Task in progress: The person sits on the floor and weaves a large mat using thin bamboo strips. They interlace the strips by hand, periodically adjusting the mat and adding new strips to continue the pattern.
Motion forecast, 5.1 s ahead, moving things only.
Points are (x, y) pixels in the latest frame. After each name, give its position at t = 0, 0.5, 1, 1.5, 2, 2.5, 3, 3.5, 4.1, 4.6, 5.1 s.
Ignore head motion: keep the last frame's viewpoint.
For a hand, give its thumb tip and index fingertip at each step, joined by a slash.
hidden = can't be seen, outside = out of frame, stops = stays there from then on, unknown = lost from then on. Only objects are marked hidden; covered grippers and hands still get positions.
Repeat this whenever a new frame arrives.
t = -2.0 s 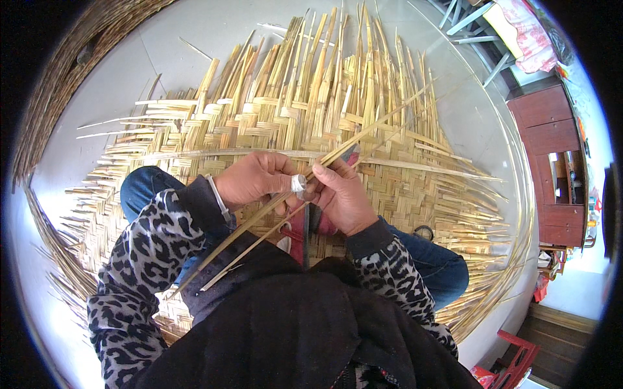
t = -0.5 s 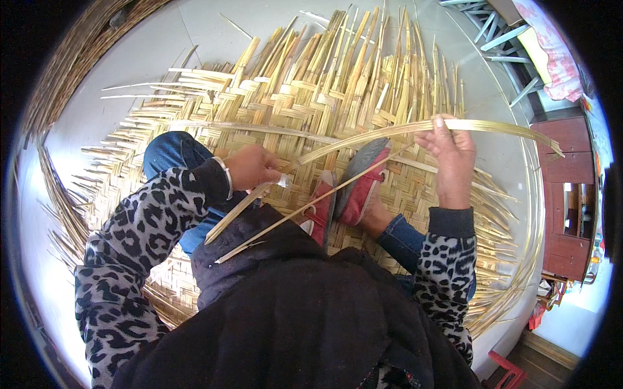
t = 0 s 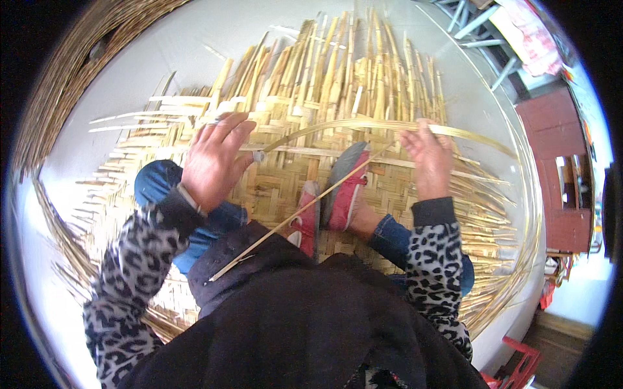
wide flat bamboo strip: (389, 124) (337, 101) (350, 103) (320, 126) (338, 148) (277, 208) (251, 213) (232, 170) (215, 168) (215, 172) (217, 176)
long tapered bamboo strip: (307, 206) (307, 206) (307, 206) (307, 206) (307, 206) (307, 206) (341, 177) (263, 138) (229, 166) (219, 177) (219, 179)
left hand: (246, 160)/(247, 139) (369, 112)/(371, 118) (367, 98)/(370, 95) (217, 108)/(230, 103) (117, 139)/(128, 129) (246, 189)/(260, 186) (272, 209)/(286, 211) (248, 168)/(260, 158) (221, 160)/(228, 155) (228, 164)/(233, 160) (234, 170)/(238, 166)
right hand: (423, 122)/(418, 119) (402, 120)/(395, 117) (411, 120)/(404, 117) (425, 147)/(423, 147) (475, 179)/(474, 180) (434, 184)/(434, 181) (354, 158)/(353, 155) (307, 147)/(311, 143) (284, 171)/(288, 166) (280, 181)/(284, 181) (283, 176)/(289, 183)

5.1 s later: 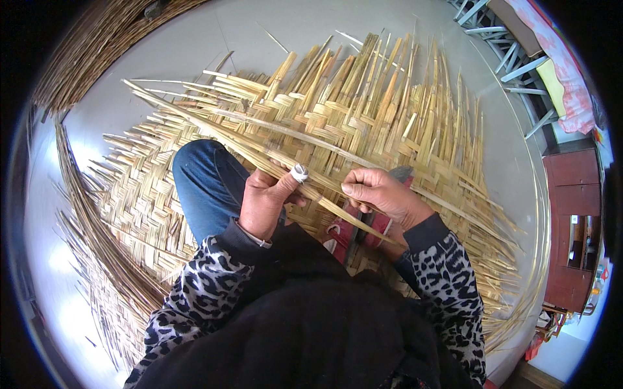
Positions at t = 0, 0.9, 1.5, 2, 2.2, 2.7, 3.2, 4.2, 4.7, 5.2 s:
wide flat bamboo strip: (277, 172) (272, 159) (266, 157) (262, 155) (256, 153) (268, 152) (287, 157) (261, 77) outside (331, 20)
long tapered bamboo strip: (326, 183) (326, 188) (325, 179) (343, 175) (343, 168) (336, 175) (335, 177) (312, 91) outside outside
left hand: (298, 170)/(301, 168) (318, 183)/(322, 185) (307, 170)/(310, 173) (278, 151)/(278, 145) (272, 145)/(271, 141) (256, 137)/(256, 131) (247, 128)/(246, 122) (235, 58)/(246, 58) (176, 50)/(194, 47) (185, 138)/(176, 128)
right hand: (342, 188)/(344, 196) (335, 194)/(343, 195) (339, 190)/(350, 190) (386, 195)/(399, 195) (406, 189)/(414, 189) (400, 211)/(401, 210) (407, 232)/(407, 232) (438, 180)/(437, 174) (468, 54)/(463, 45) (465, 61)/(463, 56)

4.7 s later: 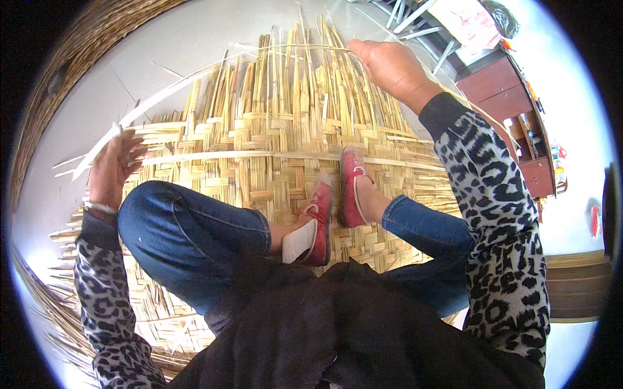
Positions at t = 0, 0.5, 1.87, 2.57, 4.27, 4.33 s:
wide flat bamboo strip: (219, 64) (240, 75) (418, 104) (370, 127) (375, 98) (373, 94)
long tapered bamboo strip: (263, 48) (248, 50) (416, 113) (373, 143) (373, 120) (372, 116)
left hand: (116, 147)/(130, 140) (149, 233)/(137, 226) (133, 165)/(138, 159) (359, 153)/(356, 152) (370, 123)/(373, 128) (372, 126)/(371, 130)
right hand: (366, 57)/(360, 51) (366, 62)/(363, 59) (412, 116)/(409, 118) (377, 154)/(373, 155) (387, 146)/(387, 146) (387, 147)/(387, 147)

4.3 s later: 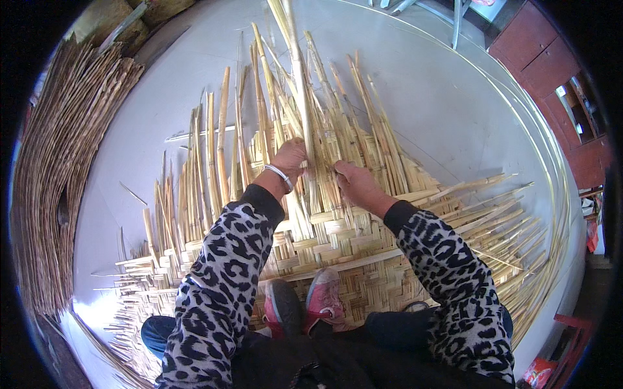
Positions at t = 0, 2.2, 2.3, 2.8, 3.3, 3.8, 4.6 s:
wide flat bamboo strip: (300, 88) (229, 221) (235, 219) (236, 219) (246, 213) (257, 209) (250, 210)
long tapered bamboo strip: (307, 126) (262, 210) (270, 207) (271, 207) (284, 200) stops
left hand: (309, 144)/(312, 146) (240, 226)/(238, 223) (225, 220)/(229, 219) (222, 220)/(229, 219) (284, 206)/(278, 195) (280, 207)/(276, 198) (284, 203)/(276, 195)
right hand: (337, 175)/(339, 173) (359, 186)/(363, 178) (361, 185)/(362, 179) (355, 181)/(354, 178) (354, 180)/(354, 179) (354, 190)/(353, 182) (344, 189)/(357, 186)

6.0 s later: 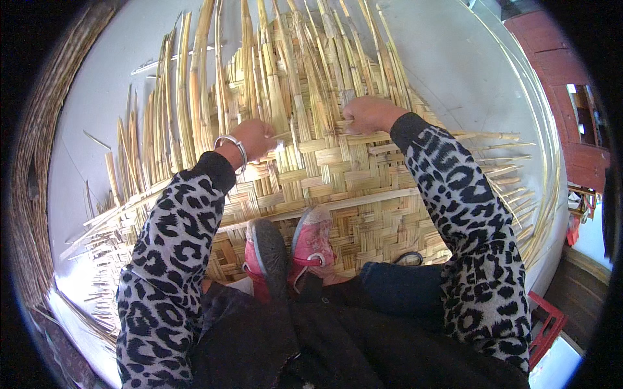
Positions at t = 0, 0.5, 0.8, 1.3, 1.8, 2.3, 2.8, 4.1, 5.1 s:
wide flat bamboo strip: (229, 153) (230, 151) (187, 168) (159, 185) (239, 59) (251, 50) (283, 40) (183, 83) (178, 168)
long tapered bamboo strip: (282, 136) (349, 125) (317, 130) (352, 128) stops
left hand: (274, 142)/(265, 145) (272, 140)/(261, 139) (232, 155)/(227, 156) (224, 146)/(223, 133) (216, 124)/(205, 127) (208, 100)/(233, 109) (234, 104)/(251, 109) (216, 93)/(217, 92) (200, 159)/(202, 153)
right hand: (347, 127)/(362, 119) (405, 117)/(418, 116) (371, 111)/(375, 109) (271, 144)/(277, 137) (276, 132)/(289, 130) (278, 133)/(294, 135) (280, 131)/(293, 139) (275, 140)/(274, 126) (294, 157)/(281, 139)

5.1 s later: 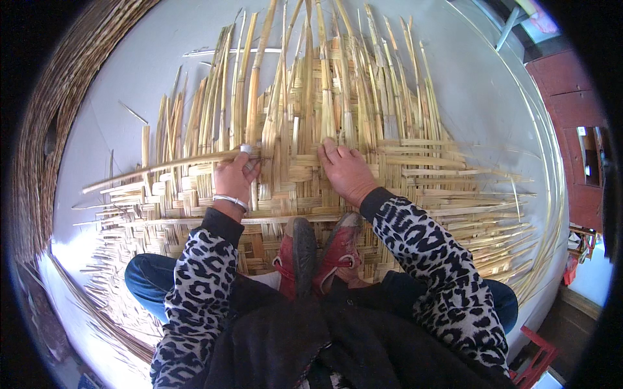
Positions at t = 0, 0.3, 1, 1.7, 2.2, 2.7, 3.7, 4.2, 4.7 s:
wide flat bamboo strip: (219, 157) (200, 161) (216, 154) (218, 146) (216, 143) (220, 146) (217, 153) (209, 157) (171, 176)
long tapered bamboo strip: (389, 149) (389, 149) (370, 146) (371, 144) (370, 143) (372, 135) (371, 144) (360, 143) (332, 144)
left hand: (243, 152)/(246, 148) (226, 158)/(232, 157) (243, 145)/(235, 148) (247, 139)/(241, 134) (246, 138)/(236, 138) (250, 139)/(243, 139) (244, 147)/(237, 150) (235, 152)/(231, 144) (217, 163)/(212, 163)
right hand: (334, 167)/(324, 148) (344, 163)/(334, 148) (389, 143)/(403, 140) (391, 139)/(403, 140) (390, 138)/(401, 139) (393, 130)/(405, 130) (391, 140)/(401, 139) (391, 138)/(397, 135) (245, 158)/(254, 153)

